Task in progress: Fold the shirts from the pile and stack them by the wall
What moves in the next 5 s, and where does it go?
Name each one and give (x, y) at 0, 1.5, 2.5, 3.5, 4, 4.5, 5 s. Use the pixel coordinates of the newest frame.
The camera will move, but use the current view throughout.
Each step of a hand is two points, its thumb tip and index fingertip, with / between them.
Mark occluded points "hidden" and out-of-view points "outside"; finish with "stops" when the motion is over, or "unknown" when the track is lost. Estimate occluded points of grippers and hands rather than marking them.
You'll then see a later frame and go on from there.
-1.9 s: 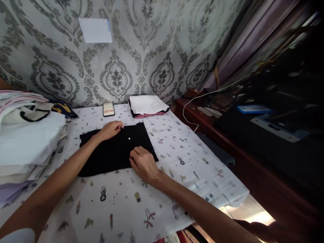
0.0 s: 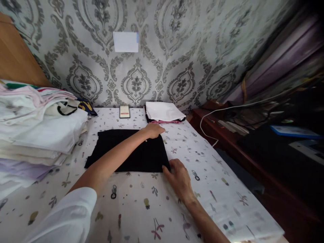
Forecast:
black shirt: (133, 155) (111, 150) (132, 163) (132, 162) (167, 106) (164, 109) (165, 110)
left hand: (161, 134)/(163, 135) (112, 138)/(114, 133) (118, 150)/(116, 143) (122, 145)/(121, 144) (154, 102)/(149, 96) (154, 109)/(151, 106) (142, 131)/(142, 126)
right hand: (164, 164)/(168, 169) (100, 187)/(97, 174) (154, 146)/(156, 142) (149, 163)/(149, 160) (183, 107)/(183, 106) (179, 110)/(179, 105) (156, 115)/(156, 110)

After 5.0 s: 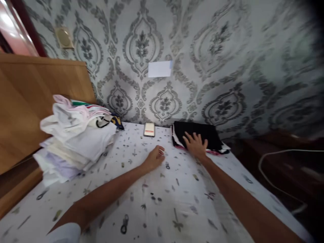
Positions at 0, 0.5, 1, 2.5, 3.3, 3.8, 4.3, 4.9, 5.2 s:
white T-shirt: (92, 140) (92, 140) (96, 134) (180, 176) (153, 196) (140, 206) (133, 206) (142, 198) (140, 193)
left hand: (164, 155)/(165, 149) (95, 165)/(100, 162) (88, 144)/(88, 150) (110, 169)/(114, 168) unknown
right hand: (184, 138)/(184, 133) (169, 156)/(167, 151) (155, 178)/(150, 176) unknown

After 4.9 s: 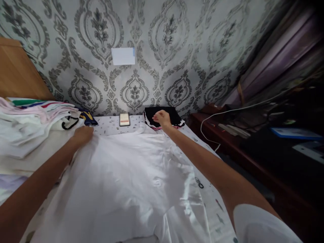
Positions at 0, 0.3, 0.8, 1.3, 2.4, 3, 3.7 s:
white T-shirt: (129, 182) (127, 179) (140, 179) (143, 167) (131, 167) (130, 167) (131, 174)
right hand: (155, 113)/(156, 115) (164, 133)/(164, 132) (171, 143)/(170, 143) (177, 132)/(176, 132) (221, 214)/(218, 221) (225, 236)/(213, 227) outside

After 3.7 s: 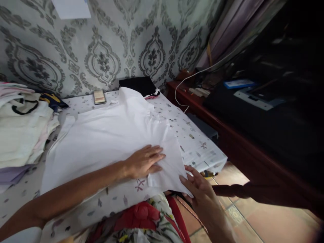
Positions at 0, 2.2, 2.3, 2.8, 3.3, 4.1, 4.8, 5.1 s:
white T-shirt: (109, 142) (120, 144) (116, 144) (123, 147) (117, 149) (120, 150) (115, 145) (112, 148)
left hand: (161, 170)/(165, 157) (155, 106)/(157, 105) (155, 112)/(157, 109) (123, 142)/(126, 134) (73, 138)/(76, 131) (70, 121)/(74, 117) (65, 114)/(67, 115) (59, 125)/(66, 128)

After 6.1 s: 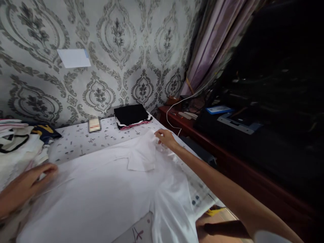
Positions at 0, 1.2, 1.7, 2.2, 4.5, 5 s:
white T-shirt: (106, 189) (118, 190) (120, 187) (109, 194) (114, 193) (108, 175)
left hand: (53, 172)/(59, 173) (58, 156)/(55, 160) (72, 176)/(69, 165) unknown
right hand: (156, 134)/(155, 138) (145, 137)/(143, 134) (145, 137)/(143, 134) (151, 145)/(146, 142) (198, 221)/(184, 215) (153, 143)/(156, 146)

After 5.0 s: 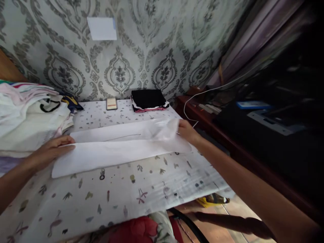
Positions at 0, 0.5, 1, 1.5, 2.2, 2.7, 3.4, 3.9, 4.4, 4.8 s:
white T-shirt: (124, 145) (122, 145) (124, 144) (131, 141) (132, 139) (128, 140) (129, 138) (130, 138) (126, 142) (121, 142)
right hand: (169, 126)/(171, 130) (175, 130)/(174, 132) (189, 134)/(180, 133) (193, 136)/(183, 132) (188, 136)/(184, 129) (187, 142)/(182, 134) (205, 135)/(200, 130) (189, 144)/(184, 138) (188, 141)/(186, 141) (186, 142)/(180, 138)

